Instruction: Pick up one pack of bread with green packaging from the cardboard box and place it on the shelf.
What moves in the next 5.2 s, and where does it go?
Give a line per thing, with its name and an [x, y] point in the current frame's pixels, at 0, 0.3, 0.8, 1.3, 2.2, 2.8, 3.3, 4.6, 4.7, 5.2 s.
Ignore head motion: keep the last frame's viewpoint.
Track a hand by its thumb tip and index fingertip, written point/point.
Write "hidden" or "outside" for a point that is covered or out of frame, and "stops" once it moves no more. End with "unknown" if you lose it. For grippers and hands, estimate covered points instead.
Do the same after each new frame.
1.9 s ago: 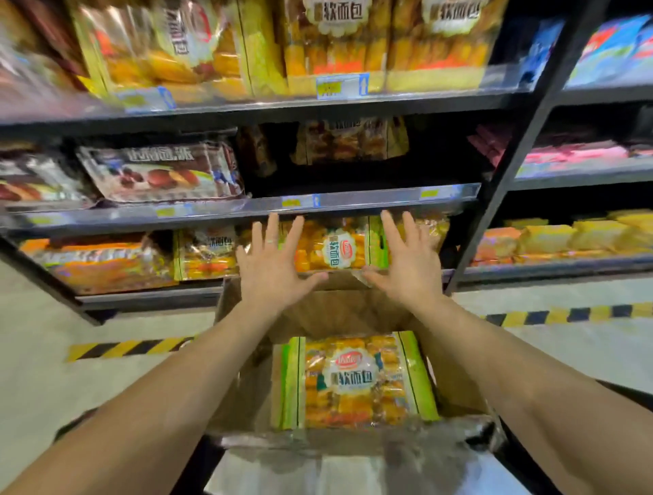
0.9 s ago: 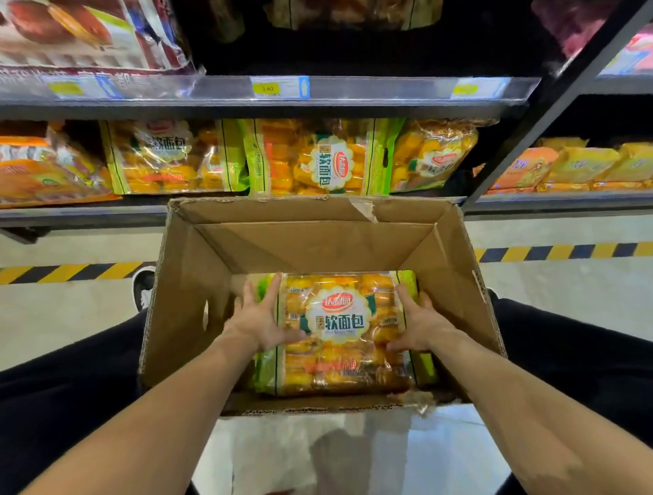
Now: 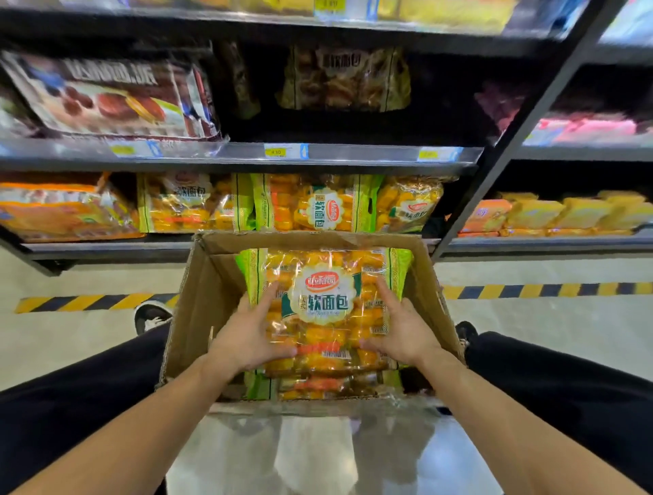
green-edged bread pack: [324, 309] [330, 251] [351, 120] [351, 92] [344, 68] [346, 75] stops
green-edged bread pack: [324, 386] [324, 386] [324, 386] [324, 386] [324, 386] [324, 386] [324, 386] [323, 346] stops
left hand: [302, 351]/[276, 276] [301, 295]/[265, 211] [319, 174]/[286, 81] [329, 124]/[299, 81] [319, 114]/[305, 50] [321, 127]/[312, 81] [325, 153]/[305, 81] [302, 339]/[288, 286] [303, 346]/[290, 293] [305, 370]/[285, 312]
right hand: [358, 340]/[379, 270] [362, 295]/[397, 218] [379, 178]/[420, 102] [374, 124]/[403, 81] [358, 118]/[387, 64] [365, 124]/[383, 79] [351, 162]/[379, 86] [364, 351]/[372, 297] [363, 359]/[372, 307] [355, 367]/[366, 311]

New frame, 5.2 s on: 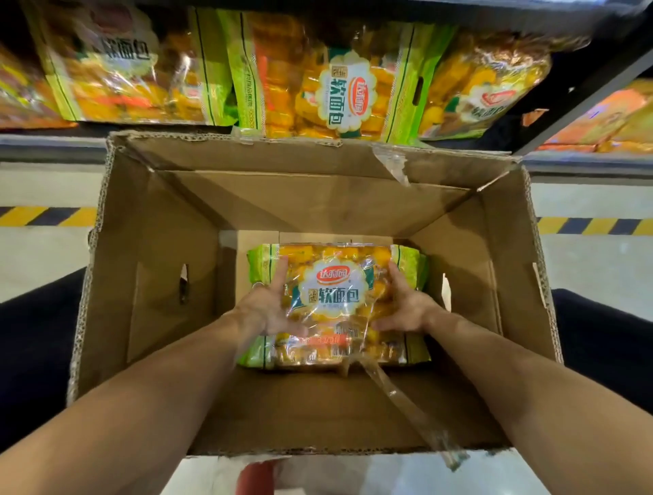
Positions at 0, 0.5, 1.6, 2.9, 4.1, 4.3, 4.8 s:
green-edged bread pack: [333, 303] [337, 292] outside outside outside stops
left hand: [308, 331]/[282, 252] [305, 328]/[258, 207] outside outside unknown
right hand: [372, 328]/[392, 255] [382, 313]/[425, 220] outside outside unknown

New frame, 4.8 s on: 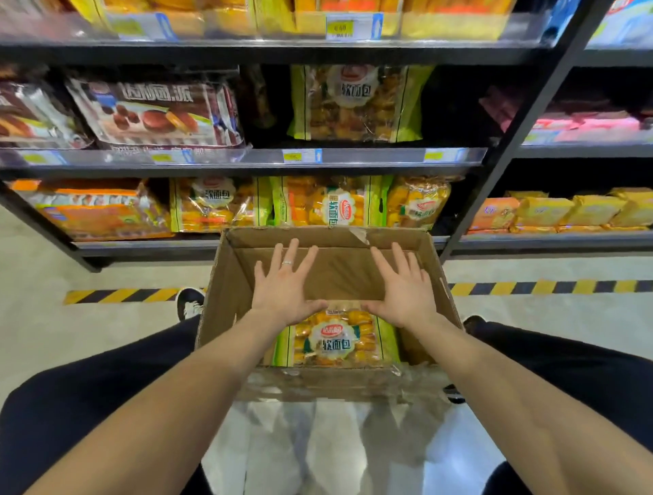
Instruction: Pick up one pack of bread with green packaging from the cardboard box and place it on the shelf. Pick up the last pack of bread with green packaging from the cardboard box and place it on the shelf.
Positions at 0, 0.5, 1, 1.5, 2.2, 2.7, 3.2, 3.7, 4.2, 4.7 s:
green-edged bread pack: [333, 340] [334, 355] [336, 359] [337, 317] [356, 203] [357, 154] [358, 115] [357, 111] [357, 101] [356, 109]
left hand: [329, 299]/[314, 243] [311, 342]/[306, 299] [310, 362]/[301, 315] [321, 326]/[296, 274] [332, 233]/[280, 140] [334, 167]/[301, 103] [340, 107]/[306, 112] [331, 144]/[324, 96] [333, 139]/[338, 83] [353, 147]/[339, 86]
right hand: [362, 300]/[376, 244] [370, 353]/[378, 304] [357, 363]/[371, 313] [348, 323]/[376, 274] [396, 222]/[457, 160] [381, 171]/[422, 122] [379, 119]/[407, 105] [379, 139]/[401, 99] [371, 131]/[380, 83] [362, 148]/[390, 90]

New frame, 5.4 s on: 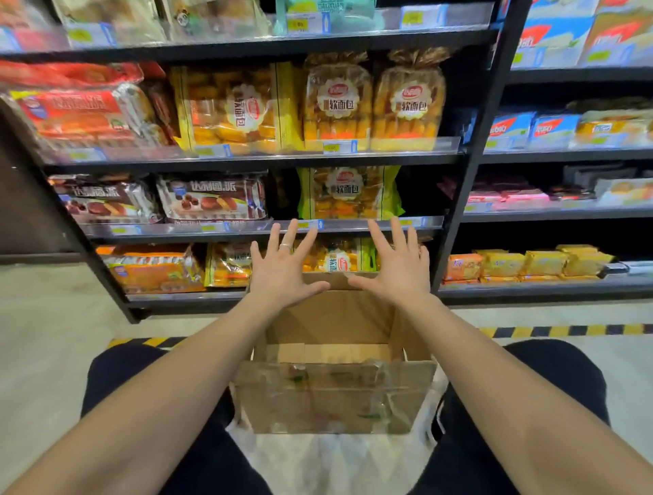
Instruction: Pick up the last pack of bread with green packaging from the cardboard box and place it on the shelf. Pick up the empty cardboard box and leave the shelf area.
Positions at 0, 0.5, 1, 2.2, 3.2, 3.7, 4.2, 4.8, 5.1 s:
open cardboard box: [335, 352] [335, 352] [335, 352] [331, 350] outside outside outside outside outside
left hand: [332, 280]/[314, 226] [318, 290]/[299, 249] [277, 311]/[264, 294] [227, 245]/[198, 220] unknown
right hand: [346, 275]/[372, 218] [360, 295]/[379, 253] [391, 328]/[404, 299] [390, 233]/[408, 211] outside outside unknown

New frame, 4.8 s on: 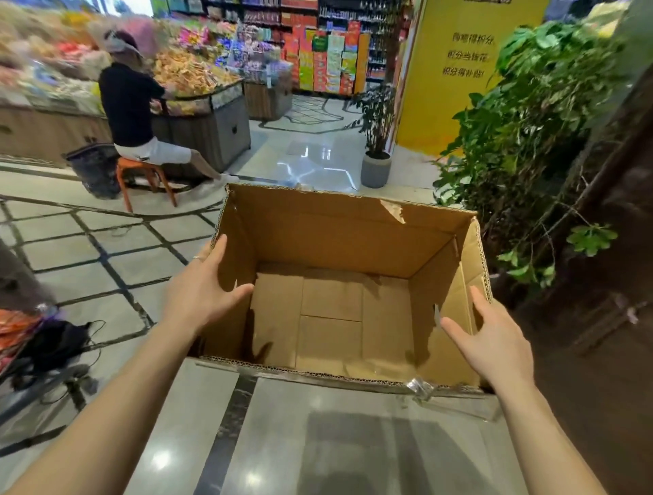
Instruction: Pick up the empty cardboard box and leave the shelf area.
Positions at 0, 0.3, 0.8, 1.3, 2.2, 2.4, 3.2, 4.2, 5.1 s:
open cardboard box: [345, 293] [329, 226] [331, 164] [347, 131] [334, 96] [335, 93] [334, 80] [321, 79] [321, 134]
left hand: [255, 280]/[223, 228] [267, 220]/[242, 183] [288, 161]/[273, 135] [314, 128]/[300, 112] [312, 93]/[303, 81] [313, 90]/[305, 79] [316, 79]/[308, 70] [308, 78]/[302, 72] [309, 133]/[305, 130]
right hand: [440, 313]/[474, 281] [402, 237]/[426, 216] [381, 171]/[400, 159] [382, 136]/[395, 130] [362, 101]/[371, 95] [360, 99]/[369, 94] [353, 83]/[360, 80] [337, 83]/[342, 81] [333, 137]/[338, 137]

